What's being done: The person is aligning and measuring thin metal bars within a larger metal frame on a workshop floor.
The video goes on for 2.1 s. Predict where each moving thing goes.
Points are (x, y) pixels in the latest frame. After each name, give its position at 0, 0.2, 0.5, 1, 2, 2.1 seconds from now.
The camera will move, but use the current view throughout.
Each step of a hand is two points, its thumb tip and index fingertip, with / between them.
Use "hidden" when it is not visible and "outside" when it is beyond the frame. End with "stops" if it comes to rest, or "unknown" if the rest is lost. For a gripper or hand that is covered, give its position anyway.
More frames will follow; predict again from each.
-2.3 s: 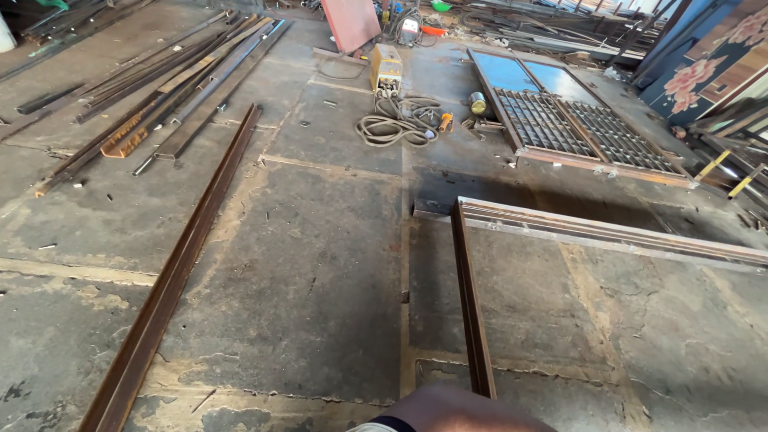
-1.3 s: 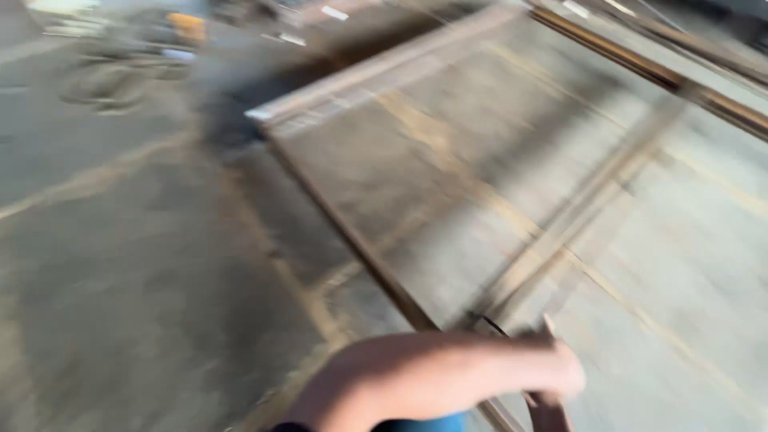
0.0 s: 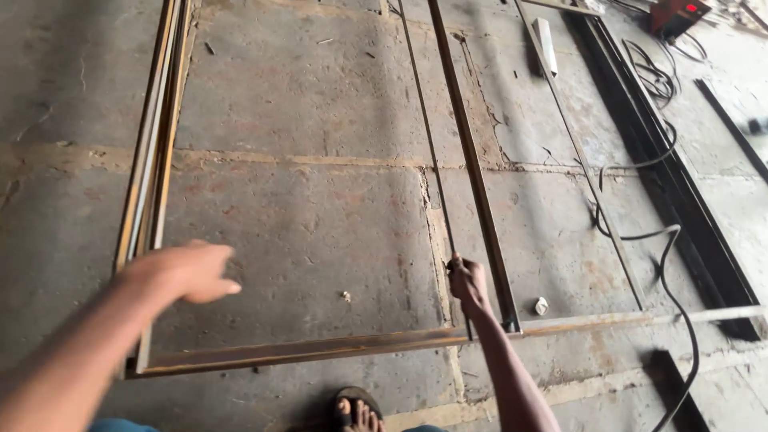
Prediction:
thin metal bar: (433, 162) (439, 162) (445, 174) (451, 177) (450, 190) (450, 191)
left hand: (235, 288)/(224, 252) (200, 343)/(192, 329) unknown
right hand: (457, 254)/(449, 272) (457, 251)/(449, 268) (461, 250)/(455, 268) (462, 247)/(457, 265) (434, 290)/(428, 292) (390, 302)/(383, 303)

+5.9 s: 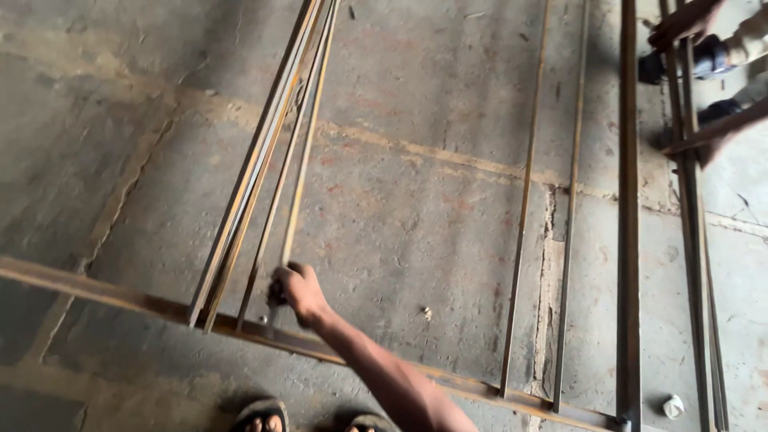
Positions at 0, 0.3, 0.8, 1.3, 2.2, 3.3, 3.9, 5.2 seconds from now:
thin metal bar: (306, 156) (380, 140) (426, 167) (470, 176) (464, 188) (461, 184) (462, 186) (491, 156)
thin metal bar: (286, 168) (286, 168) (286, 168) (286, 168) (318, 150) (410, 170) (413, 177) (431, 152)
right hand: (278, 269)/(274, 277) (388, 255)/(377, 283) (426, 286)/(412, 313) (436, 299)/(424, 328) (439, 286)/(428, 306) (438, 283)/(425, 304) (441, 284)/(421, 290) (458, 287)/(453, 300)

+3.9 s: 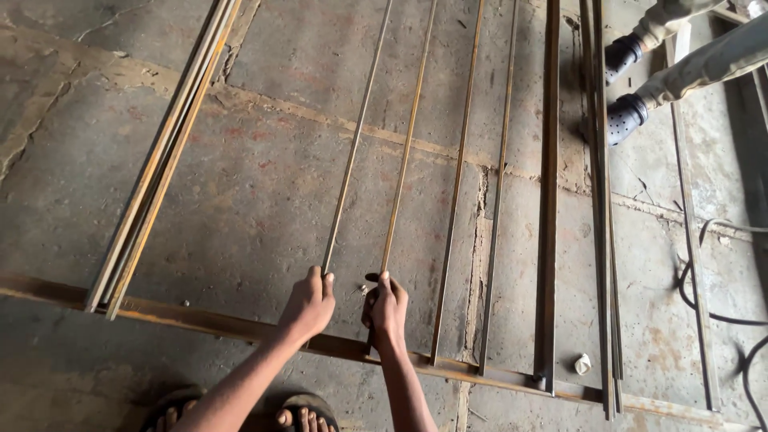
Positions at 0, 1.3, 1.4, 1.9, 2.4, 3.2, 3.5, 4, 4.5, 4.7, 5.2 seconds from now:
thin metal bar: (402, 174) (429, 143) (431, 136) (442, 123) (439, 144) (440, 152) (445, 148) (449, 157) (449, 151) (449, 151) (447, 157)
thin metal bar: (348, 168) (363, 143) stops
thin metal bar: hidden hidden hidden (174, 85) (135, 97) (121, 113) stops
thin metal bar: hidden hidden hidden hidden hidden (188, 134) (202, 137) (269, 139) (298, 140) stops
left hand: (331, 274)/(323, 280) (192, 214)/(170, 223) (188, 213)/(175, 228) (163, 201)/(167, 223) (123, 197)/(121, 210) (201, 201)/(203, 222) (242, 261)/(210, 263) (276, 257)/(255, 252) (301, 260)/(290, 260) (295, 267)/(287, 267) (299, 258)/(290, 259)
right hand: (387, 272)/(369, 280) (406, 274)/(403, 286) (410, 276)/(404, 285) (432, 277)/(426, 289) (426, 278)/(419, 291) (418, 278)/(412, 290) stops

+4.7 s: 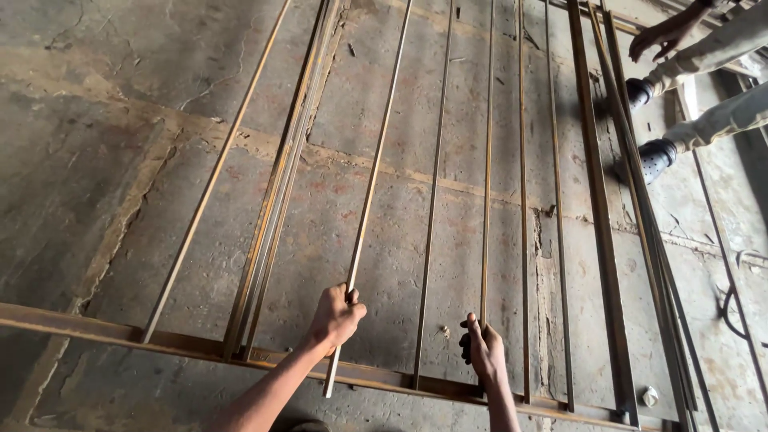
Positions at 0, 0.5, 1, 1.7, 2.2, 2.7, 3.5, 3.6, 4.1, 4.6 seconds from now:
thin metal bar: (368, 196) (369, 194) (368, 180) stops
thin metal bar: hidden hidden hidden hidden (259, 183) (236, 176) stops
left hand: (358, 308)/(351, 308) (358, 299)/(351, 300) (366, 346)/(362, 339) (346, 319)/(338, 299) (243, 271)/(239, 275) (277, 287)/(268, 272) (314, 304)/(300, 310) (313, 309)/(301, 315) (318, 304)/(311, 309) (321, 292)/(316, 296)
right hand: (472, 315)/(463, 327) (471, 316)/(462, 328) (475, 315)/(468, 328) (470, 306)/(468, 312) (469, 308)/(466, 314) (472, 311)/(469, 320) (463, 305)/(461, 314) stops

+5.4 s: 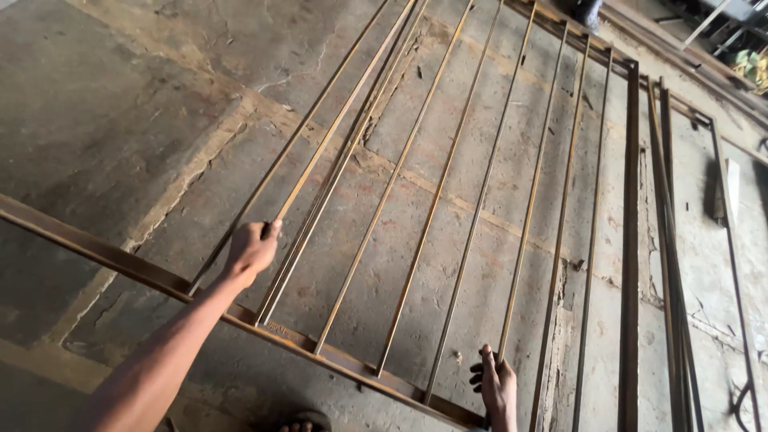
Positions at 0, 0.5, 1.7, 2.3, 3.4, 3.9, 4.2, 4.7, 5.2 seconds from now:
thin metal bar: (530, 210) (526, 211) (523, 229) (520, 228) (526, 216) (525, 222) (524, 217) (522, 234) (524, 233)
thin metal bar: (288, 146) (288, 146) (288, 146) (288, 146) (288, 146) (238, 149) (209, 143) (222, 132) (222, 132)
thin metal bar: (322, 146) (257, 150) (219, 136) (219, 136) (219, 136) (219, 136) (190, 137) (205, 127) (205, 127)
left hand: (276, 223)/(275, 242) (236, 193)/(230, 214) (319, 261)/(323, 240) (332, 239)/(329, 247) (267, 211)/(246, 190) (209, 198)/(201, 210) (182, 186)/(171, 199) (297, 257)/(288, 265) (284, 248)/(284, 261)

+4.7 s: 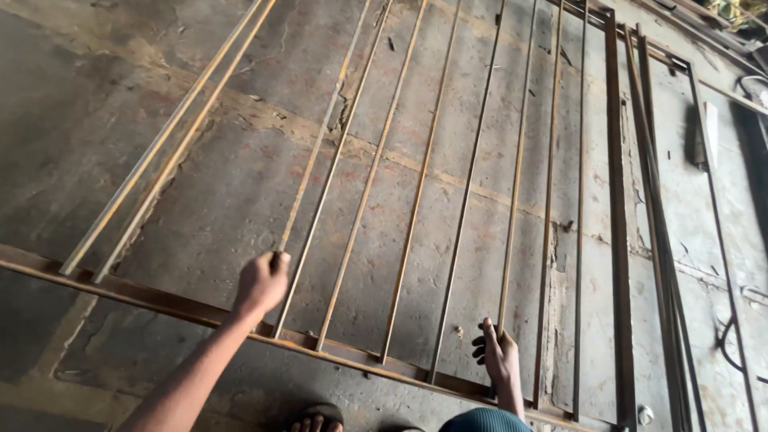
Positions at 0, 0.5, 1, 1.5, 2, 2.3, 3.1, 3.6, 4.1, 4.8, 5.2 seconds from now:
blue tape measure: hidden hidden hidden hidden hidden outside (645, 415) (641, 395) (577, 371) stops
thin metal bar: (581, 210) (581, 210) (581, 210) (581, 210) (581, 210) (581, 210) (581, 210) (581, 210) (581, 210) (633, 354) (642, 354)
thin metal bar: (515, 198) (517, 197) (519, 197) (505, 243) stops
thin metal bar: (311, 163) (301, 162) (299, 160) (273, 240) (273, 240) (273, 240) hidden hidden hidden hidden hidden
left hand: (287, 254)/(279, 262) (272, 247)/(275, 259) (272, 245)/(267, 254) unknown
right hand: (489, 321)/(481, 328) (488, 319)/(481, 328) (492, 321)/(484, 328) (495, 342)/(513, 334) outside outside (673, 418)/(661, 397) (661, 402)/(648, 384) (680, 413)/(673, 409) (619, 356)/(612, 349) (627, 355)/(621, 351)

